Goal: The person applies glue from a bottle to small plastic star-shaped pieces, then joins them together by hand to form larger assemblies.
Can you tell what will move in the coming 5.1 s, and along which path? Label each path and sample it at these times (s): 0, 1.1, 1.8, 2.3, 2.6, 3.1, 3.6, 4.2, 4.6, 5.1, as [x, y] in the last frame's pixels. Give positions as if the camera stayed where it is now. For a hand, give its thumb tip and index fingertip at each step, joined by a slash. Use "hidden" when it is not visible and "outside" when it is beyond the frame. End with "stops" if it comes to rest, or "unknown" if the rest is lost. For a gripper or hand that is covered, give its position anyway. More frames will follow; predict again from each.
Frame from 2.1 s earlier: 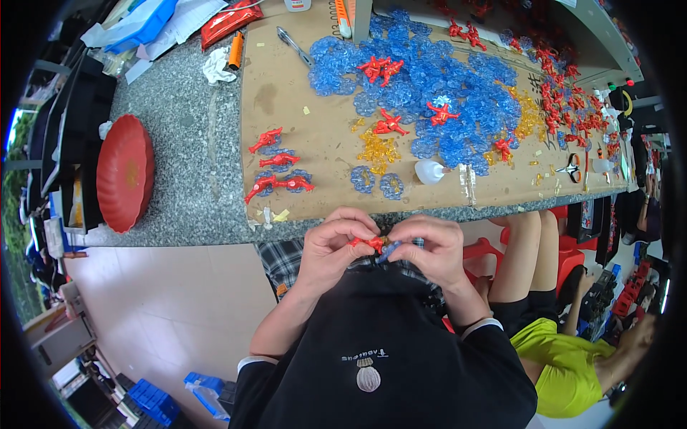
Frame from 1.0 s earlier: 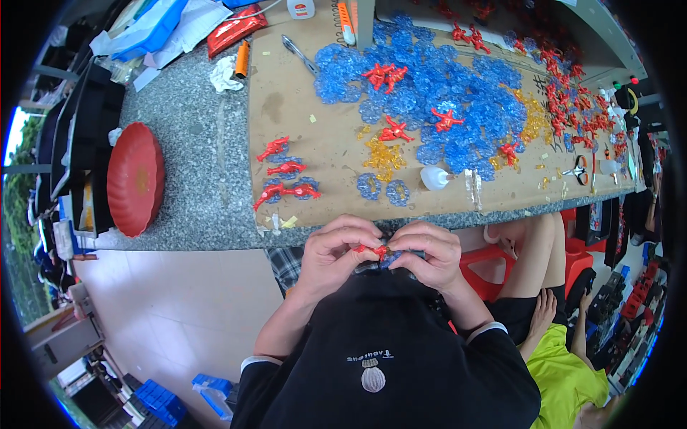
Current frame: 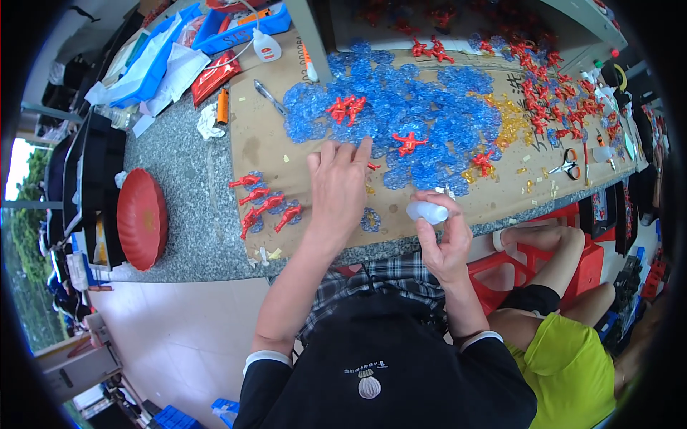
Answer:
small translucent glue bottle: [428, 212] [391, 271] [385, 274] [417, 223] [410, 201] stops
red star-shaped plastic figure: [371, 165] [333, 247] [337, 249] [327, 256] [328, 259] [320, 262] [307, 262] [323, 259] [347, 263] [356, 268]
translucent blue plastic disc: [342, 215] [342, 215] [342, 215] [342, 215] [342, 215] [342, 215] [336, 222] [345, 261] [372, 267] [376, 269]
left hand: [363, 168]/[368, 140] [319, 255]/[331, 234] [323, 258]/[337, 235] [317, 262]/[324, 244] [317, 261]/[325, 247] [308, 262]/[317, 248] [300, 265]/[307, 249] [313, 263]/[320, 247] [344, 266]/[341, 254] [353, 271]/[351, 264]
right hand: [417, 217]/[427, 197] [376, 283]/[388, 249] [372, 284]/[378, 251] [409, 231]/[416, 207] [403, 210]/[416, 191] [356, 227]/[337, 204] [350, 236]/[331, 209] [350, 272]/[342, 248] [379, 262]/[370, 252] [378, 266]/[370, 259]

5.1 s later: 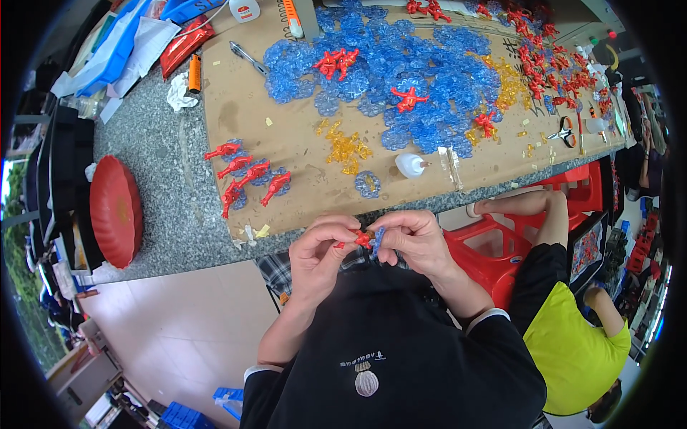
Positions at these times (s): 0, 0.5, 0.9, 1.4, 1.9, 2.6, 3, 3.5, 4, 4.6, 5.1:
small translucent glue bottle: [410, 164] [410, 164] [410, 164] [410, 164] [410, 164] [415, 168] [442, 188] [413, 211] [388, 248] [409, 250] [402, 249]
red star-shaped plastic figure: [357, 240] [361, 243] [371, 244] [325, 218] [305, 171] [295, 170] stops
translucent blue plastic disc: [378, 240] [378, 253] [385, 256] [337, 205] [320, 189] [298, 166] stops
red star-shaped plastic figure: [327, 63] [327, 63] [327, 63] [327, 63] [327, 63] [324, 59] [347, 157] [366, 235] [351, 265] [335, 232] [338, 233]
left hand: [353, 244]/[352, 237] [361, 248]/[357, 239] [372, 250]/[370, 244] [327, 221]/[328, 204] [314, 180]/[303, 155] [335, 71]/[323, 47] [326, 140]/[326, 137] [368, 247]/[361, 232] [336, 245]/[357, 234] [318, 232]/[338, 215] [321, 233]/[340, 217]
right hand: [379, 237]/[370, 229] [377, 257]/[382, 239] [382, 258]/[389, 242] [393, 234]/[396, 210] [397, 187]/[416, 157] [398, 179]/[411, 159] [419, 197]/[433, 168] [384, 227]/[392, 192] [375, 259]/[365, 231] [384, 261]/[398, 225] [383, 259]/[391, 225]

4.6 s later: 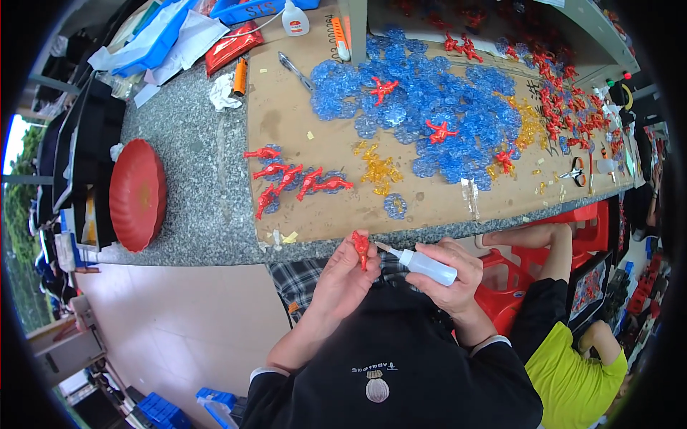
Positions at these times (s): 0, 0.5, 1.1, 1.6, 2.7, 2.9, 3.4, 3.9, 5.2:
small translucent glue bottle: [429, 267] [423, 267] [426, 269] [459, 214] [451, 194] stops
red star-shaped plastic figure: [361, 247] [363, 248] [366, 247] [364, 249] [359, 246] [357, 244] [349, 240] [370, 249] [390, 251]
translucent blue plastic disc: [395, 206] [395, 206] [395, 206] [395, 206] [386, 218] [386, 217] [390, 229] [403, 249] [399, 266]
left hand: [344, 245]/[364, 232] [347, 246]/[366, 233] [352, 245]/[370, 231] [347, 247]/[362, 235] [347, 243]/[360, 233] [344, 243]/[357, 231] [340, 241]/[349, 227] [366, 254]/[367, 241] [385, 260]/[385, 252]
right hand: [403, 277]/[420, 245] [402, 275]/[415, 244] [405, 281]/[416, 249] [443, 219]/[455, 200] [391, 235]/[396, 208] [392, 234]/[395, 209] [392, 242]/[396, 220] [404, 246]/[401, 236] [397, 271]/[403, 256]

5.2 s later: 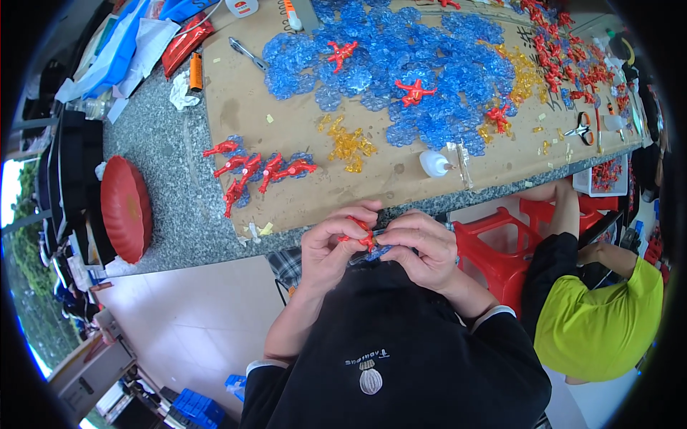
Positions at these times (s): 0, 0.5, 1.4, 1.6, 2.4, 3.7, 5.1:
small translucent glue bottle: [435, 163] [435, 163] [430, 166] [434, 170] [419, 172] [403, 239] [401, 160]
red star-shaped plastic figure: [364, 237] [360, 240] [293, 210] [277, 202] stops
translucent blue plastic disc: [378, 252] [381, 245] hidden hidden [285, 193] stops
translucent blue plastic disc: hidden hidden hidden hidden [361, 209] [349, 214] [328, 233]
left hand: [364, 244]/[362, 236] [366, 243]/[362, 231] [308, 198]/[298, 184] [347, 156]/[345, 137] [353, 211]/[355, 186] [341, 223]/[338, 198] [319, 235]/[320, 215]
right hand: [379, 256]/[382, 239] [376, 248]/[376, 232] [421, 179]/[438, 154] [424, 177]/[435, 158] [412, 181]/[417, 159] [390, 243]/[395, 212] [355, 175]/[348, 162]

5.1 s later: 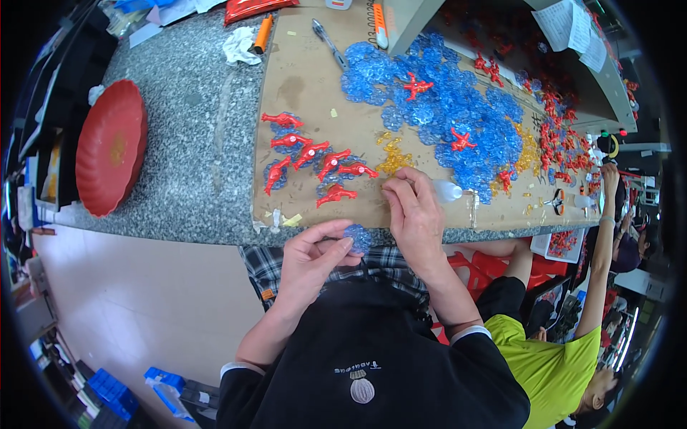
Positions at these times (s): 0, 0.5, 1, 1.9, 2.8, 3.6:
translucent blue plastic disc: [356, 239] [354, 239] [358, 238] [366, 238] [371, 237] [403, 206]
small amber plastic piece: hidden hidden [387, 197] [373, 237] [379, 236] hidden
right hand: [392, 193]/[392, 180] [385, 196]/[393, 177] [395, 204]/[399, 191] [389, 253]/[381, 243] [378, 253]/[385, 239] [425, 203]/[442, 186]

